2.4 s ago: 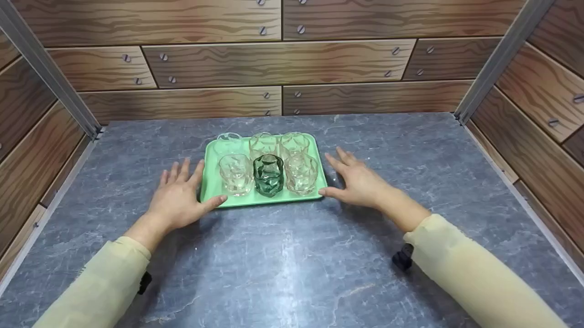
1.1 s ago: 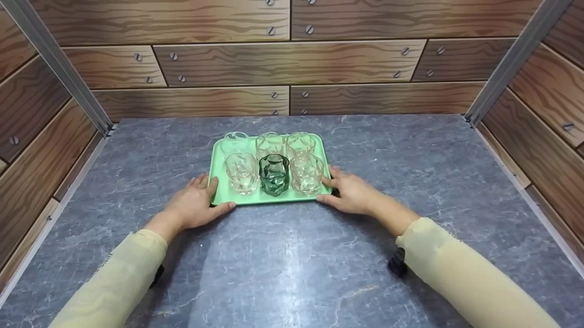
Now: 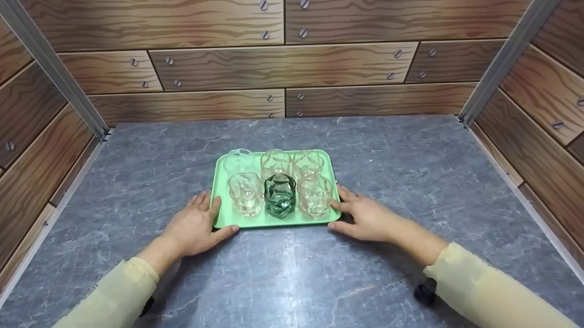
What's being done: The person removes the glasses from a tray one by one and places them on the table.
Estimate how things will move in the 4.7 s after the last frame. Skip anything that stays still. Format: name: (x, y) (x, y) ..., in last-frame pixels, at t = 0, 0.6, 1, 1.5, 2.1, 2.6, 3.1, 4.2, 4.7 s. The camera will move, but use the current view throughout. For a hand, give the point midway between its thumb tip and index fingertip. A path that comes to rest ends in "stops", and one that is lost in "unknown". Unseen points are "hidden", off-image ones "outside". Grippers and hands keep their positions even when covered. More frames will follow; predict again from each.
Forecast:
green plastic tray: (276, 188) (280, 200) (282, 205) stops
pale pink faceted glass: (315, 195) (323, 209) (324, 214) (327, 217) (327, 217) (327, 217) (327, 217) (329, 218) (353, 192)
pale pink faceted glass: (308, 163) (313, 175) (315, 180) (318, 182) stops
dark green faceted glass: (280, 195) (286, 208) (288, 214) (290, 217) stops
pale pink faceted glass: (276, 163) (281, 174) (283, 179) stops
pale pink faceted glass: (246, 194) (250, 208) (252, 212) stops
clear faceted glass: (240, 163) (244, 175) (245, 178) stops
left hand: (238, 213) (241, 228) (242, 233) (242, 237) (242, 232) stops
right hand: (337, 215) (344, 229) (347, 235) (350, 239) unknown

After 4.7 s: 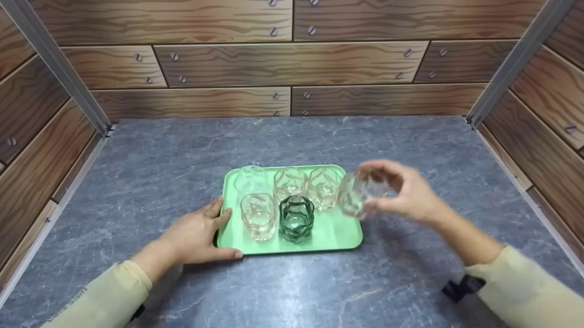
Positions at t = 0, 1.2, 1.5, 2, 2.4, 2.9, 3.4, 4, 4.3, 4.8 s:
pale pink faceted glass: (361, 194) (357, 131) (354, 134) stops
right hand: (369, 190) (366, 127) (362, 131) (361, 134) (361, 135) (362, 133) (373, 122) (345, 161) (336, 178) (334, 182)

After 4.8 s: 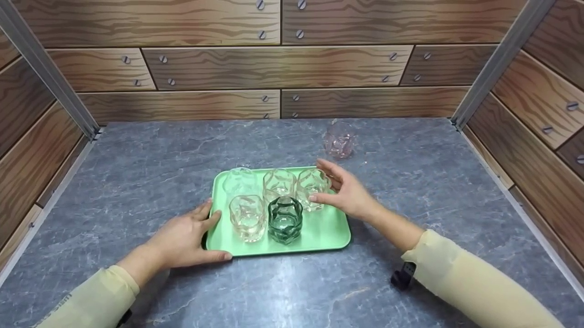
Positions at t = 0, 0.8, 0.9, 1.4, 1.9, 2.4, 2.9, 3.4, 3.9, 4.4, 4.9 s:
pale pink faceted glass: (313, 190) (314, 190) (314, 190) (313, 190) (313, 189) (316, 188) (335, 168) (361, 142) (377, 127) (382, 130) (379, 136)
right hand: (322, 182) (321, 186) (321, 186) (321, 186) (321, 187) (323, 184) (344, 164) (370, 137) (384, 123) (390, 124) (390, 131)

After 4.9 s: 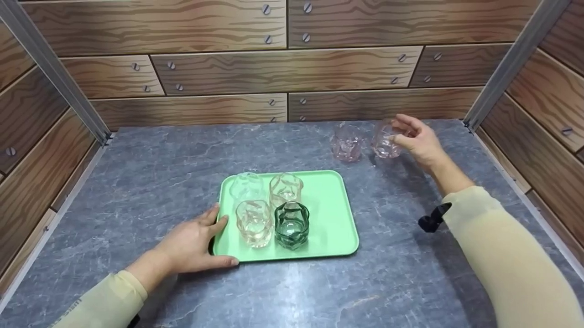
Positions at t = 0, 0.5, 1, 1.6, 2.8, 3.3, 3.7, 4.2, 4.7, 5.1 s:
pale pink faceted glass: (388, 139) (383, 146) (380, 146) (377, 146) stops
right hand: (399, 134) (394, 140) (391, 141) (390, 142) (392, 132) (336, 181) (313, 212) (303, 221) stops

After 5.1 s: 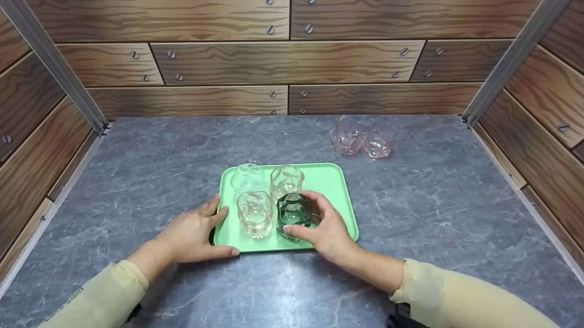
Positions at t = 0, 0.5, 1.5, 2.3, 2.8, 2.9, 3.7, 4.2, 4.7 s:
dark green faceted glass: (295, 215) (306, 213) (345, 173) (363, 156) stops
right hand: (300, 212) (313, 209) (354, 170) (371, 154) (367, 157) (367, 157) (366, 157) (368, 156) (364, 146)

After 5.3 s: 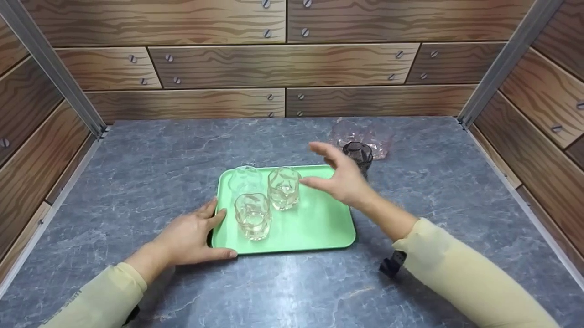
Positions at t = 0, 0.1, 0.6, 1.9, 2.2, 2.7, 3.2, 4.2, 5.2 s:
pale pink faceted glass: (284, 188) (284, 188) (284, 187) (285, 187) (287, 185) (297, 176) (331, 165) (389, 152) (399, 155)
right hand: (314, 167) (306, 172) (293, 183) (292, 184) (295, 181) (308, 174) (341, 162) (399, 144) (407, 149)

